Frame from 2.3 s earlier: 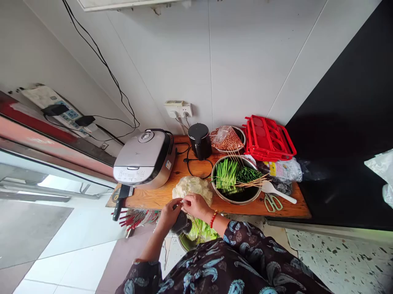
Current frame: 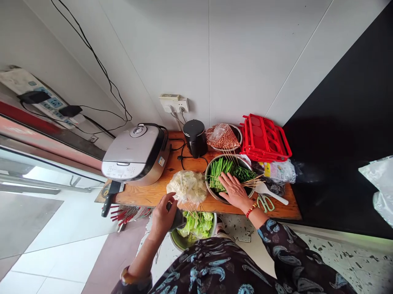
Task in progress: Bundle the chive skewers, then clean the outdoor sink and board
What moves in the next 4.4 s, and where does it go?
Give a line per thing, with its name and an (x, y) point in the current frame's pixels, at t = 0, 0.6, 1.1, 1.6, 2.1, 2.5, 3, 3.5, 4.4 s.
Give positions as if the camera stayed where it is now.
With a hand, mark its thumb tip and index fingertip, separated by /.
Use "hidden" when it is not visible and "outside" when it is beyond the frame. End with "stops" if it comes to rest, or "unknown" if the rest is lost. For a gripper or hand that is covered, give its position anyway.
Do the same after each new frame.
dark green chive skewers: (244, 174) (244, 174) (239, 173) (240, 172) (244, 170) (251, 158) (237, 171) (219, 179) (226, 204)
dark gray scouring cloth: (177, 219) (201, 189) (203, 194) (203, 195) (203, 195) (204, 194) (219, 190) (215, 201) (206, 223)
left hand: (175, 200)/(176, 195) (224, 184)/(226, 176) (226, 188)/(225, 176) (226, 188)/(226, 176) (226, 189)/(226, 177) (226, 187)/(226, 176) (211, 171)/(214, 163) (224, 189)/(202, 161) (225, 203)/(222, 200)
right hand: (222, 192)/(219, 178) (241, 168)/(234, 164) (231, 154)/(231, 148) (225, 157)/(224, 157) (242, 151)/(241, 157) (255, 141)/(251, 146) (269, 127)/(261, 136) (246, 141)/(243, 149) (243, 204)/(236, 193)

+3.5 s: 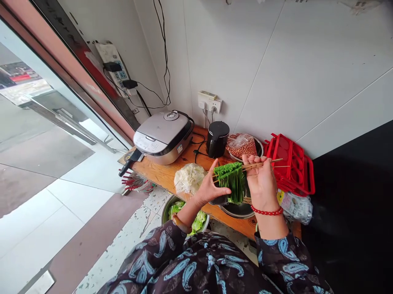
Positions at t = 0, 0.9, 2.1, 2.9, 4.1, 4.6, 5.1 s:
dark green chive skewers: (231, 180) (235, 206) (201, 220) (196, 223) (196, 217) (196, 216) (198, 211)
dark gray scouring cloth: (218, 198) (203, 215) (181, 241) (176, 244) (174, 238) (175, 237) (177, 232)
left hand: (232, 192)/(218, 159) (226, 205)/(223, 202) (195, 221)/(196, 211) (191, 222)/(193, 213) (190, 218)/(191, 210) (190, 216)/(192, 209) (192, 212)/(192, 205)
right hand: (270, 154)/(264, 162) (243, 215)/(239, 202) (239, 195)/(241, 197) (246, 185)/(245, 186) (244, 176)/(244, 180) (229, 174)/(228, 165) (221, 186)/(221, 180)

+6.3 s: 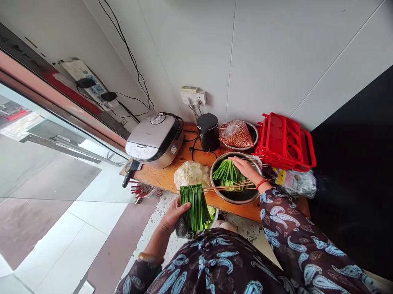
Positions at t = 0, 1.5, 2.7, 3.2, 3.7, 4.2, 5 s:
dark green chive skewers: (195, 205) (190, 193) (177, 201) (168, 198) (167, 205) (205, 190) (229, 170)
dark gray scouring cloth: (183, 227) (184, 220) (163, 221) (172, 216) (181, 211) (188, 207) (215, 186)
left hand: (192, 204)/(193, 198) (188, 192)/(189, 189) (175, 214)/(177, 184) (166, 212)/(158, 178) (165, 211)/(170, 192) (204, 195)/(205, 185) (226, 173)/(219, 160)
right hand: (233, 163)/(227, 160) (242, 157)/(234, 153) (196, 199)/(191, 194) (186, 203)/(183, 195) (185, 209)/(183, 204) (223, 190)/(219, 184) (237, 164)/(238, 167)

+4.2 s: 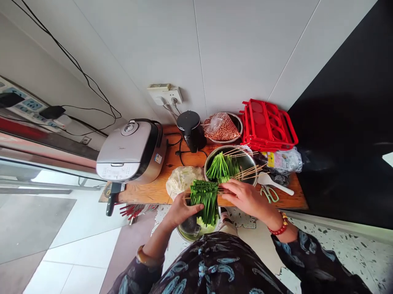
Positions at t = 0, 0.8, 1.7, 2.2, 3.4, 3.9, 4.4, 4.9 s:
dark green chive skewers: (204, 199) (222, 168) (225, 169) (223, 170) (246, 163) (246, 160) (221, 160) (197, 164)
dark gray scouring cloth: (190, 224) (213, 188) (198, 189) hidden (210, 193) (209, 181) (222, 208) (209, 214)
left hand: (205, 205)/(203, 192) (221, 172)/(210, 160) (224, 178)/(214, 165) (222, 179)/(211, 166) (212, 173)/(209, 167) (211, 163)/(210, 159) (229, 178)/(229, 182) (209, 181)/(209, 188)
right hand: (223, 193)/(218, 188) (229, 160)/(231, 162) (217, 162)/(211, 157) (233, 163)/(232, 162) (240, 179)/(238, 174) (247, 178)/(245, 171) (227, 186)/(223, 175) (209, 192)/(203, 186)

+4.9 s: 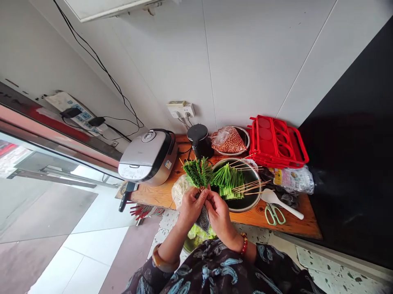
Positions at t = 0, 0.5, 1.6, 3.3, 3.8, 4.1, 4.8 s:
dark green chive skewers: (198, 172) (185, 175) (136, 203) (173, 184) (173, 182) (174, 184) (188, 181)
light green garlic stem skewers: (226, 176) (226, 176) (226, 176) (222, 178) (221, 166) (220, 168) (217, 174)
dark gray scouring cloth: (203, 220) (196, 219) (138, 250) (178, 224) (175, 223) (174, 224) (195, 214)
left hand: (207, 189)/(207, 195) (197, 192)/(199, 190) (141, 218)/(148, 225) (178, 198)/(182, 203) (177, 196)/(181, 202) (177, 197)/(180, 204) (195, 193)/(198, 198)
right hand: (205, 199)/(201, 193) (194, 206)/(189, 197) unknown

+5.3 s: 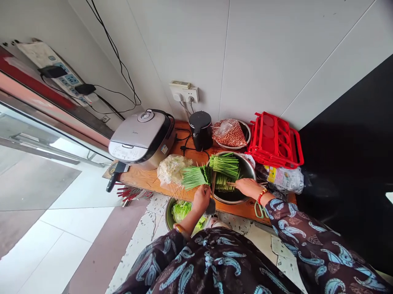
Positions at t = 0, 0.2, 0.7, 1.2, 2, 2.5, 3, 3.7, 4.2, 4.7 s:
dark green chive skewers: (198, 176) (200, 175) (201, 174) (199, 171) (202, 173) (202, 174) (195, 177) (190, 180) (197, 176) (189, 175)
light green garlic stem skewers: (224, 183) (224, 184) (228, 187) (232, 186) (256, 174) (232, 178) (231, 176) (222, 177) (224, 178) (221, 183)
dark gray scouring cloth: (210, 207) (214, 208) (215, 205) (210, 203) (212, 205) (210, 207) (197, 213) (191, 219) (198, 212) (193, 218)
left hand: (209, 189)/(211, 190) (214, 190)/(212, 186) (213, 189)/(212, 187) (207, 185)/(207, 186) (211, 189)/(211, 188) (211, 189)/(211, 188) (199, 194)/(200, 191) (194, 196)/(194, 195) (202, 192)/(202, 190) (195, 193)/(196, 190)
right hand: (237, 186)/(239, 188) (237, 185)/(238, 188) (244, 187)/(244, 191) (249, 190)/(252, 194) (265, 198)/(259, 203) (218, 191)/(215, 190) (235, 192)/(232, 194) (227, 180)/(230, 170) (223, 190)/(224, 172) (228, 180)/(227, 173)

